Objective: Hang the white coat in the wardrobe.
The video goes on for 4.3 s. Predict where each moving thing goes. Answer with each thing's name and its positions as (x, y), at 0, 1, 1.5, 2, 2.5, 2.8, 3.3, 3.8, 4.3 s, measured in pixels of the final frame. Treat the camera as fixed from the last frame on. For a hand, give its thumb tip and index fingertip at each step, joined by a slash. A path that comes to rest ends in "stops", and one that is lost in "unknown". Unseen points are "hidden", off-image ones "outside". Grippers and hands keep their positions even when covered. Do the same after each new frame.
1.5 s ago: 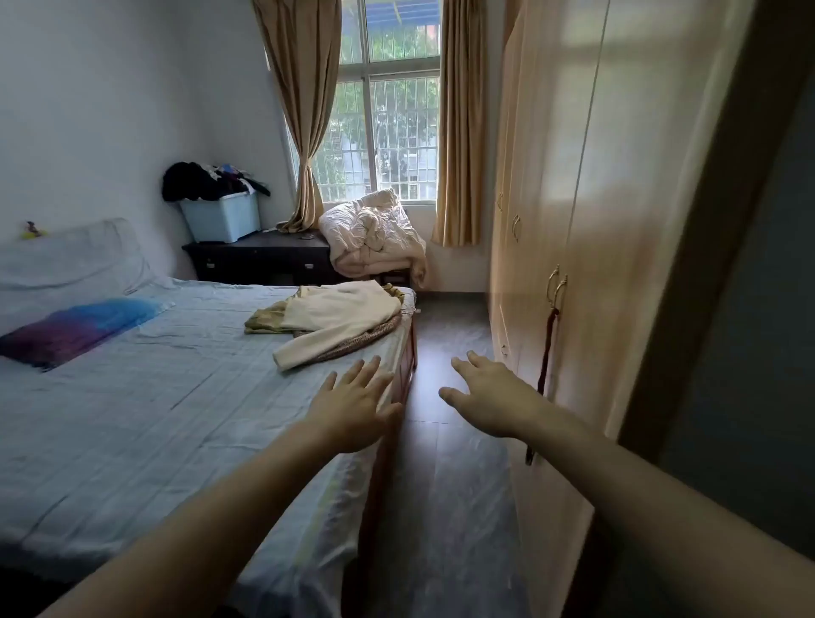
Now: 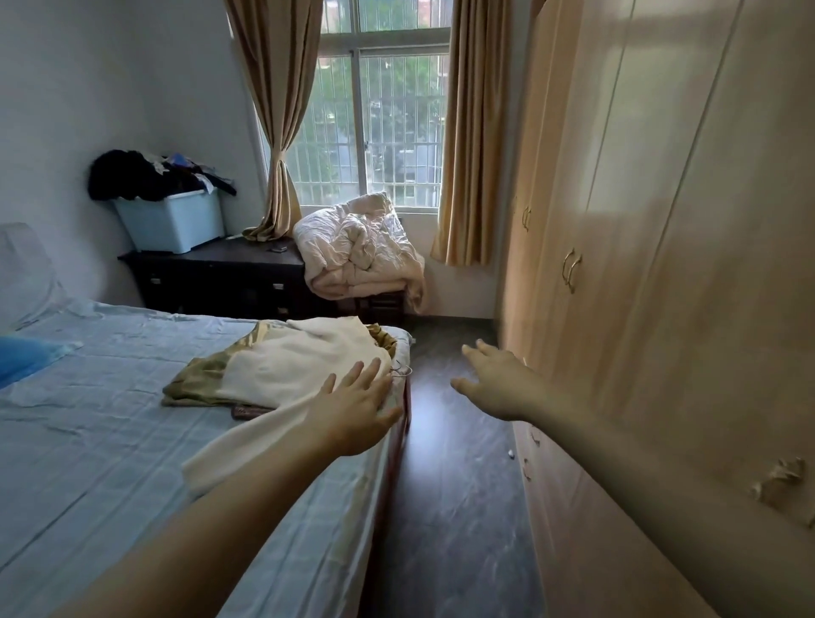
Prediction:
left hand: (400, 402)/(392, 370) (391, 274)/(391, 261) (417, 260)/(416, 250) (433, 226)/(430, 219) (423, 210)/(419, 204) (416, 208)/(414, 203) (404, 208)/(398, 205) (350, 225)/(339, 224) (323, 252)/(310, 254)
right hand: (450, 377)/(465, 342) (441, 267)/(448, 253) (457, 252)/(462, 240) (459, 223)/(462, 215) (441, 213)/(444, 206) (433, 206)/(435, 202) (415, 201)/(413, 199) (361, 213)/(352, 212) (321, 238)/(307, 236)

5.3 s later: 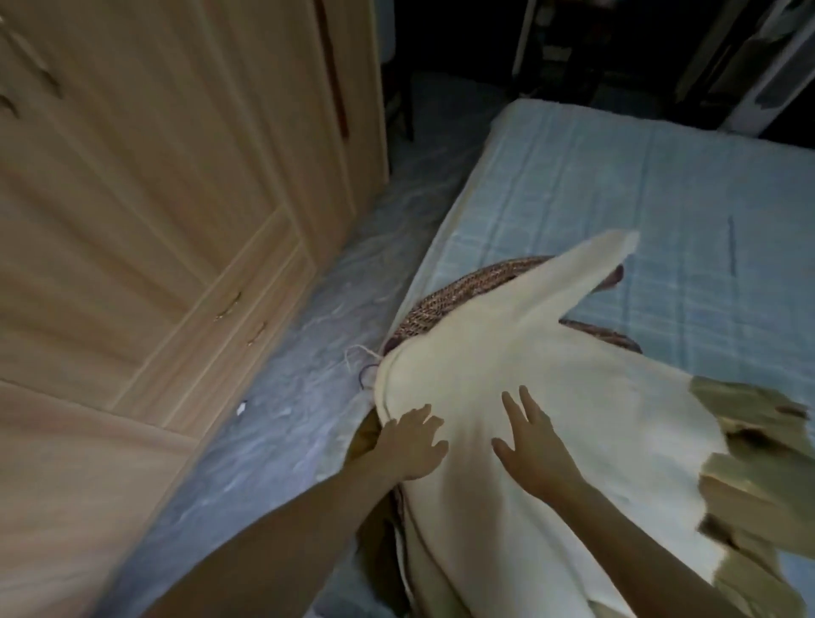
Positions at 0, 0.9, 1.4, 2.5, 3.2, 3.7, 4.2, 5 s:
white coat on a purple hanger: (548, 420) (526, 407) (530, 406) hidden hidden hidden hidden hidden
right wooden wardrobe door: (76, 484) (76, 484) (76, 484) (76, 484) (76, 484) (76, 484) (76, 484) outside
left hand: (448, 438)/(440, 414) (428, 437)/(401, 434) (434, 434)/(417, 397) unknown
right hand: (492, 437)/(508, 388) (470, 473)/(463, 431) (477, 454)/(471, 422) unknown

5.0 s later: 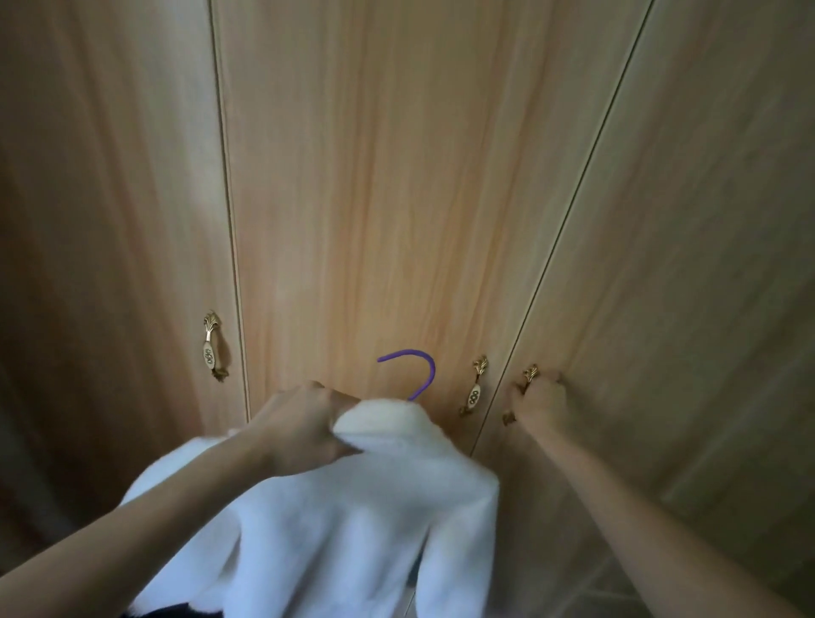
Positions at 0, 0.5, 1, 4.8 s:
white coat on a purple hanger: (350, 522) (424, 562) outside outside
right wooden wardrobe door: (681, 280) (728, 299) outside outside
left hand: (370, 444)/(365, 418) (412, 480)/(404, 447) outside (346, 423)/(338, 399)
right hand: (512, 385)/(535, 391) (539, 425)/(545, 429) outside (788, 440)/(793, 412)

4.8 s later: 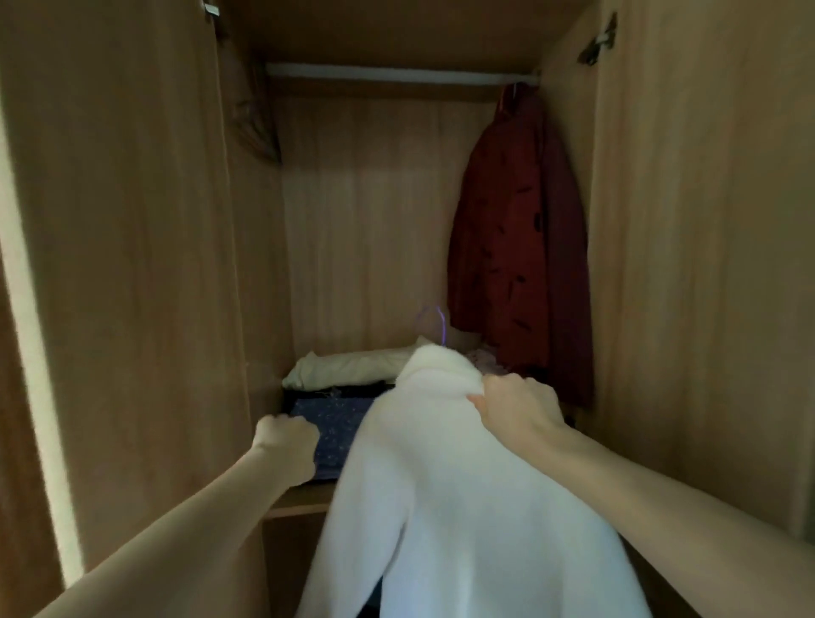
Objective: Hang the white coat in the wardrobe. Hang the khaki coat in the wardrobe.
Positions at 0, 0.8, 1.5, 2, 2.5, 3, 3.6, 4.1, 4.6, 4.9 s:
white coat on a purple hanger: (471, 510) (511, 282) (497, 208) (484, 203) (494, 236) (492, 259) stops
left hand: (315, 446)/(310, 441) (484, 248)/(474, 225) (465, 203)/(458, 192) (484, 234)/(480, 217) (479, 268)/(477, 260) (469, 332)/(461, 310) (576, 422)/(576, 383) outside outside unknown
right hand: (470, 387)/(485, 380) (522, 183)/(533, 182) (509, 103)/(515, 93) (500, 118)/(499, 111) (498, 184)/(501, 162) (492, 324)/(499, 295) (602, 450)/(621, 412) outside unknown

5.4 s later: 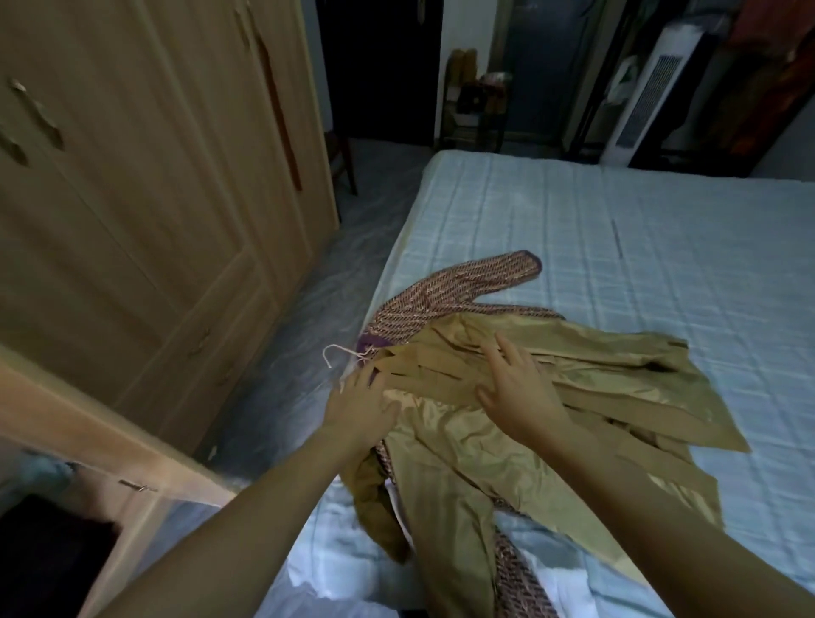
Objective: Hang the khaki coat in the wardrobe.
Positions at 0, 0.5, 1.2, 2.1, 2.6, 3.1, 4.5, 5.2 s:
khaki coat on a pink hanger: (535, 427) (535, 427) (496, 399) (501, 309) (362, 233) hidden hidden hidden
left hand: (402, 398)/(387, 370) (401, 400)/(388, 395) (415, 391)/(405, 381) (426, 222)/(430, 220) (30, 79)/(95, 67) unknown
right hand: (478, 384)/(483, 336) (442, 381)/(440, 357) (431, 362)/(417, 333) (513, 181)/(521, 184) (367, 47)/(327, 0) unknown

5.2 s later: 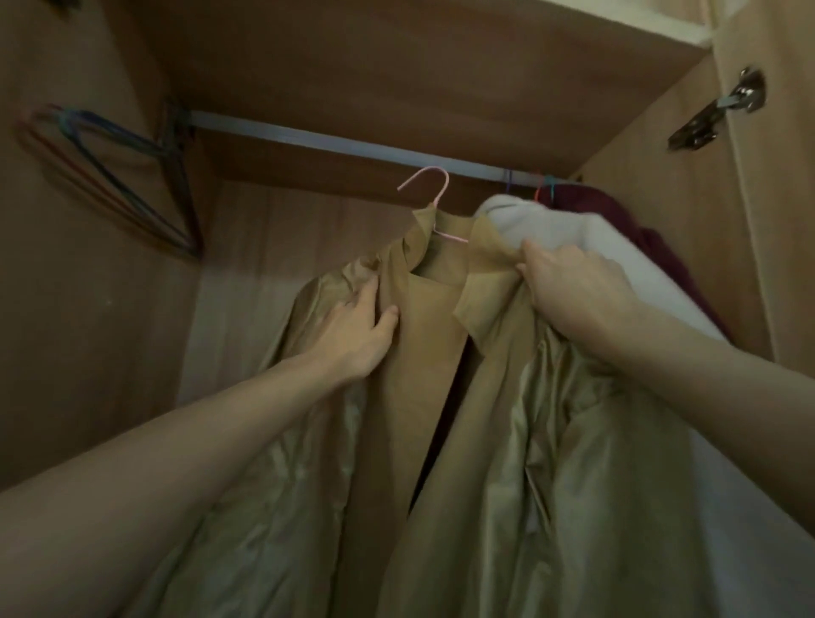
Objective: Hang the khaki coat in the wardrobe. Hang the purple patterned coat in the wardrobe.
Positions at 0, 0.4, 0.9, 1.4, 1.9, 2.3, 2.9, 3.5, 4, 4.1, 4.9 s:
khaki coat on a pink hanger: (446, 433) (471, 384) (479, 374) (479, 401) (489, 514) (489, 514) (489, 514) (489, 514) (489, 514) (489, 514) hidden
left hand: (396, 302)/(376, 267) (421, 324)/(412, 294) (419, 351)/(408, 337) (437, 398)/(431, 378) (413, 518)/(404, 472) outside outside unknown
right hand: (525, 259)/(528, 257) (521, 213)/(524, 208) (517, 214)/(519, 216) (498, 288)/(509, 254) (430, 524)/(441, 470) outside outside unknown

